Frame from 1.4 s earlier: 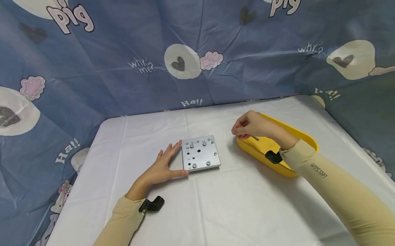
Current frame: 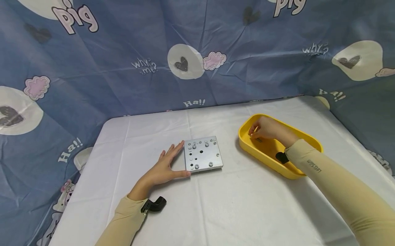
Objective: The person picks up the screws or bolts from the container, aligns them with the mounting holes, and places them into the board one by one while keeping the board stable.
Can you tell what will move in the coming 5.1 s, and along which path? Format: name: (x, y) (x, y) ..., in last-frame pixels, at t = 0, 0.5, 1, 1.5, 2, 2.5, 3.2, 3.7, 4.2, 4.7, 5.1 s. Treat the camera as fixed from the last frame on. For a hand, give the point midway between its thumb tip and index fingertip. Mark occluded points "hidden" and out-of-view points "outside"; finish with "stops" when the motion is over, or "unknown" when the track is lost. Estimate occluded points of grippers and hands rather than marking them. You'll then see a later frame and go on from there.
long silver bolt: (257, 139) (257, 139) (257, 139) (260, 140) (257, 138) (258, 136) (255, 126) (245, 124) (235, 125) (228, 128) (223, 131)
right hand: (247, 136) (250, 137) (251, 136) (256, 138) (258, 139) (259, 138) (256, 128) (246, 127) (235, 127) (229, 128) (224, 130)

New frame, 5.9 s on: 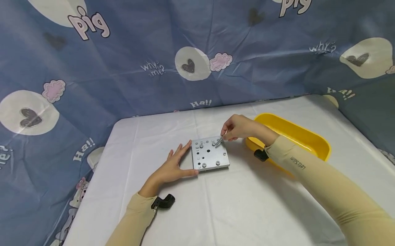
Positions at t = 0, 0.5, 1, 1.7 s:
long silver bolt: (220, 141) (214, 147) (209, 148) (208, 148)
right hand: (219, 138) (214, 142) (207, 144) (204, 144)

